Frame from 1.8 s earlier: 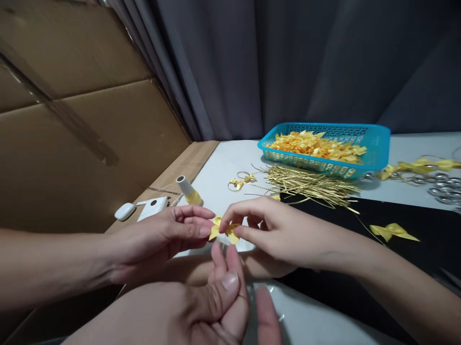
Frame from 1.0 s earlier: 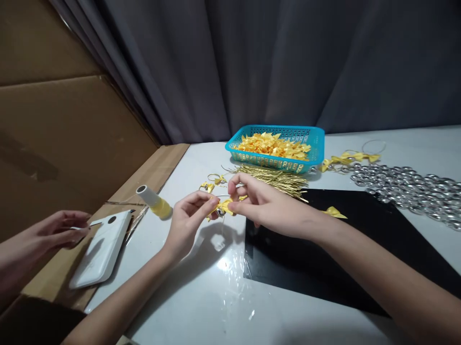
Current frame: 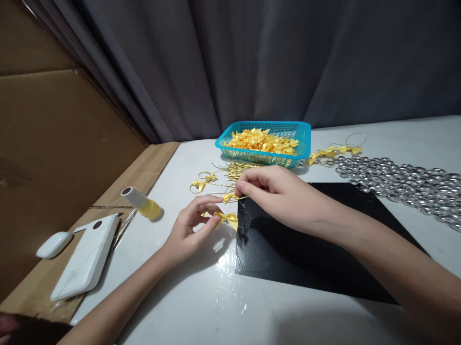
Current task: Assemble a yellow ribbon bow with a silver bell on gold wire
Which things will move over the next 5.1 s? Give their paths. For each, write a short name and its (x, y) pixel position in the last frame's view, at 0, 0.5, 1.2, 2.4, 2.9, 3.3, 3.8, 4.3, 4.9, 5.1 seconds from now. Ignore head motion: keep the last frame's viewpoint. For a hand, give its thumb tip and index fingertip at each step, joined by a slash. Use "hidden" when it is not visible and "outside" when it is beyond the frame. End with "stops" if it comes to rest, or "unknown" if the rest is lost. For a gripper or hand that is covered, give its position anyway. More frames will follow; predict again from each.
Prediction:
yellow ribbon bow with silver bell on gold wire: (225, 218) (231, 220) (234, 227) (250, 236) (255, 231) (264, 241) (265, 245) (261, 245) (266, 248) (265, 246)
left hand: (217, 216)/(220, 201) (222, 220)/(229, 214) (231, 227)/(236, 218) (245, 236)/(259, 239) (252, 231)/(261, 229) (262, 245)/(270, 236) (263, 247)/(274, 244) (264, 247)/(268, 236) stops
right hand: (237, 184)/(246, 200) (242, 186)/(242, 200) (280, 203)/(283, 214) (311, 222)/(298, 221) (300, 216)/(297, 214) (266, 241)/(266, 244) (269, 246)/(264, 250) (267, 247)/(264, 246) (260, 260)/(273, 250) (262, 261)/(269, 249)

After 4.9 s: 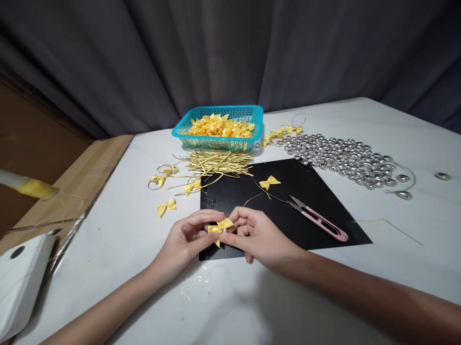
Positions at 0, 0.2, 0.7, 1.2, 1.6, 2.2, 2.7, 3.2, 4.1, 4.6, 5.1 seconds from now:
yellow ribbon bow with silver bell on gold wire: (220, 229) (219, 228) (219, 230) (219, 232) (219, 231) (221, 231) (225, 241) (235, 263) (237, 247) (226, 187) (234, 184)
left hand: (220, 230)/(224, 218) (220, 232)/(223, 219) (220, 233)/(223, 222) (220, 237)/(224, 223) (218, 235)/(221, 220) (221, 237)/(224, 222) (223, 241)/(228, 227) (228, 265)/(243, 249) (238, 245)/(233, 220) (224, 192)/(222, 190) (237, 188)/(236, 191)
right hand: (212, 243)/(228, 230) (213, 243)/(225, 229) (214, 241)/(222, 234) (217, 234)/(223, 235) (225, 224)/(229, 239) (244, 188)/(237, 195) (260, 176)/(253, 191) (251, 168)/(247, 185) (255, 146)/(255, 166) (279, 200)/(289, 226) (231, 242)/(238, 271)

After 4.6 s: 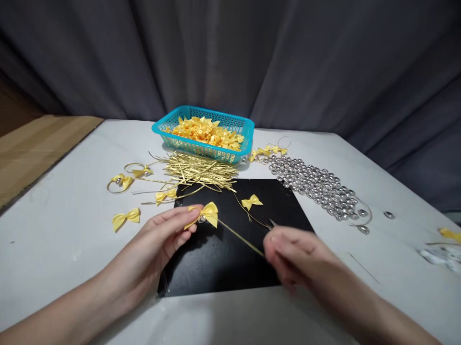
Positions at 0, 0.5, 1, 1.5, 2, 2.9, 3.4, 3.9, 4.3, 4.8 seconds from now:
yellow ribbon bow with silver bell on gold wire: (204, 215) (216, 213) (217, 230) (224, 253) (203, 227) (209, 246) (200, 273) (197, 276) stops
gold cord loop: hidden hidden hidden hidden hidden hidden hidden (183, 260) (173, 289) hidden
left hand: (202, 212)/(199, 207) (217, 207)/(215, 209) (220, 224)/(220, 229) (223, 247)/(223, 252) (200, 222)/(197, 228) (206, 247)/(216, 239) (196, 274)/(216, 252) (202, 221)/(216, 231) (192, 221)/(208, 228) (180, 221)/(160, 245)
right hand: (263, 232)/(270, 264) (199, 286)/(202, 325) (246, 188)/(237, 214) (231, 165)/(227, 177) (245, 216)/(245, 228) (218, 180)/(225, 181) (240, 165)/(237, 167) (189, 316)/(187, 290) outside (203, 289)/(198, 276)

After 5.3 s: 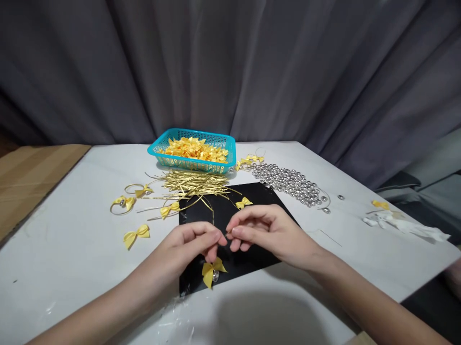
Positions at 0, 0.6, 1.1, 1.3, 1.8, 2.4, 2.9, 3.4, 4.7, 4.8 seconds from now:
yellow ribbon bow with silver bell on gold wire: (213, 270) (213, 270) (213, 270) (213, 270) (213, 270) (213, 270) (213, 270) (213, 270) (220, 254) (220, 248)
gold cord loop: hidden (215, 244) (219, 244) (220, 239) (220, 236) (221, 239) (220, 239) (220, 239) (234, 258) (243, 244)
left hand: (225, 230)/(219, 254) (213, 226)/(217, 227) (224, 230)/(218, 230) (223, 231)/(219, 235) (222, 230)/(221, 233) (223, 233)/(219, 249) (223, 234)/(218, 248) (224, 237)/(219, 249) (226, 250)/(219, 266) (225, 246)/(221, 258)
right hand: (231, 230)/(228, 231) (223, 229)/(219, 230) (223, 245)/(225, 238) (219, 243)/(220, 241) (219, 237)/(222, 241) (220, 233)/(218, 235) (221, 233)/(217, 235) (220, 235)/(217, 237) (226, 250)/(232, 257) (227, 247)/(229, 253)

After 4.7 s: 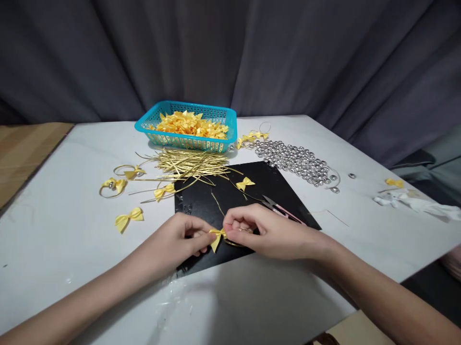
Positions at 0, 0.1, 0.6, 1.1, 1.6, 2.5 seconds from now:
yellow ribbon bow with silver bell on gold wire: (218, 237) (218, 231) (214, 225) (212, 231) (217, 220) (216, 225)
gold cord loop: (233, 241) (243, 227) (237, 229) (230, 232) (224, 235) (209, 236)
left hand: (224, 234)/(217, 249) (223, 230)/(220, 241) (219, 219)/(221, 221) (220, 220)/(221, 223) (219, 217)/(219, 220) (220, 220)/(221, 223)
right hand: (224, 234)/(231, 241) (225, 230)/(228, 236) (218, 222)/(220, 226) (216, 238)/(222, 240) (226, 224)/(226, 230) (222, 221)/(221, 224)

